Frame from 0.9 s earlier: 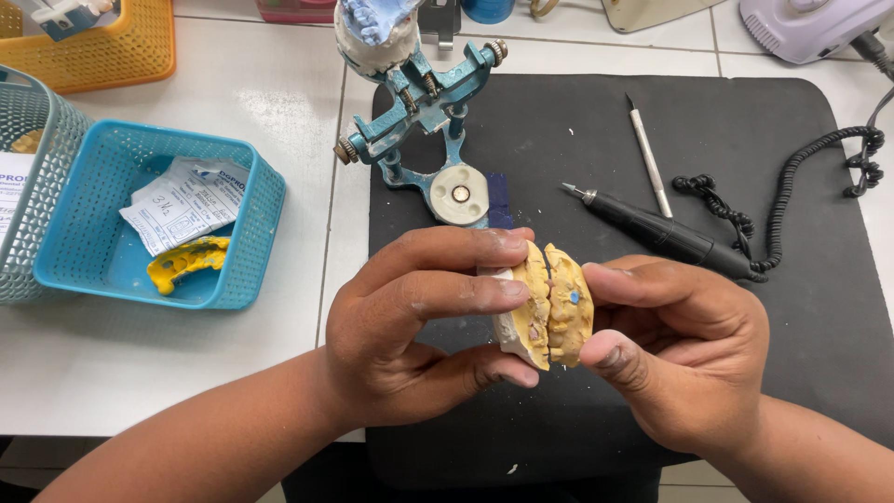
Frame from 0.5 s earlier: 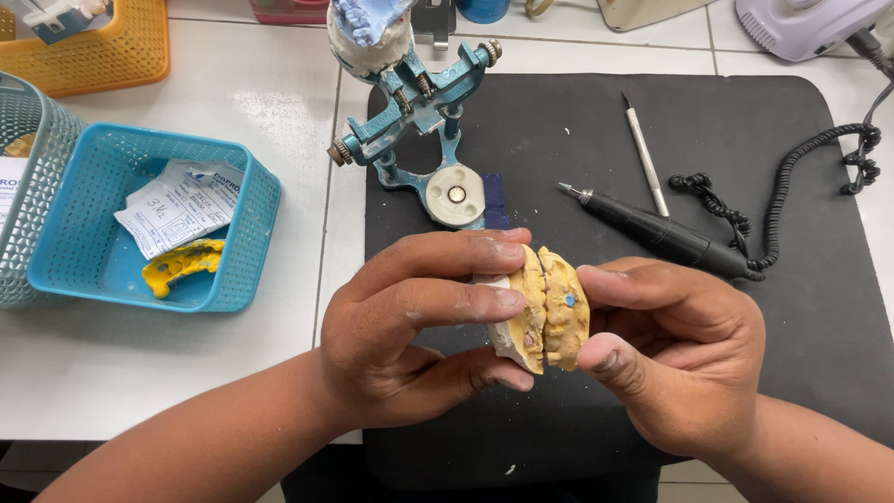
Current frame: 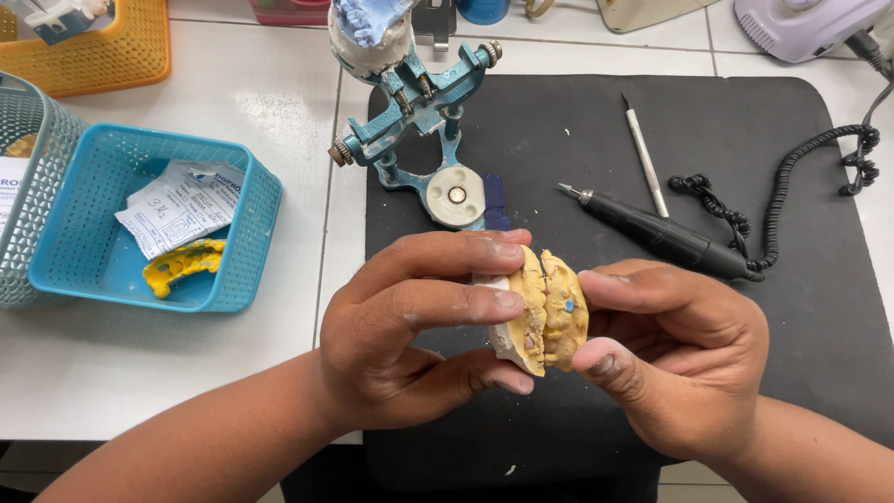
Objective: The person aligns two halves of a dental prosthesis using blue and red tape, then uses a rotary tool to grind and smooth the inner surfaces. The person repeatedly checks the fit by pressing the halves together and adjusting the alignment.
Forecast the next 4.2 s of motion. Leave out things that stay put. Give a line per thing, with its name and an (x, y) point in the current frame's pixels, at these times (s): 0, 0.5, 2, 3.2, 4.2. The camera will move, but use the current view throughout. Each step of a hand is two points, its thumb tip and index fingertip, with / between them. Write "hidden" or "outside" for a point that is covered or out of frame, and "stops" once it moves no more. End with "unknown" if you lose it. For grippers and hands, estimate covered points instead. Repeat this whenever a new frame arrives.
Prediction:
yellow dental cast with white base: (521, 316) (520, 318) (517, 314) (486, 303) (474, 287)
yellow dental cast with blue dot: (563, 310) (568, 312) (558, 310) (575, 261) (505, 179)
left hand: (526, 392)/(513, 305) (529, 396)/(515, 313) (526, 385)/(513, 309) (493, 303)/(508, 261) (503, 151)/(528, 128)
right hand: (595, 352)/(595, 292) (598, 353)/(596, 295) (584, 360)/(581, 302) (630, 249)/(571, 205) (616, 220)/(640, 172)

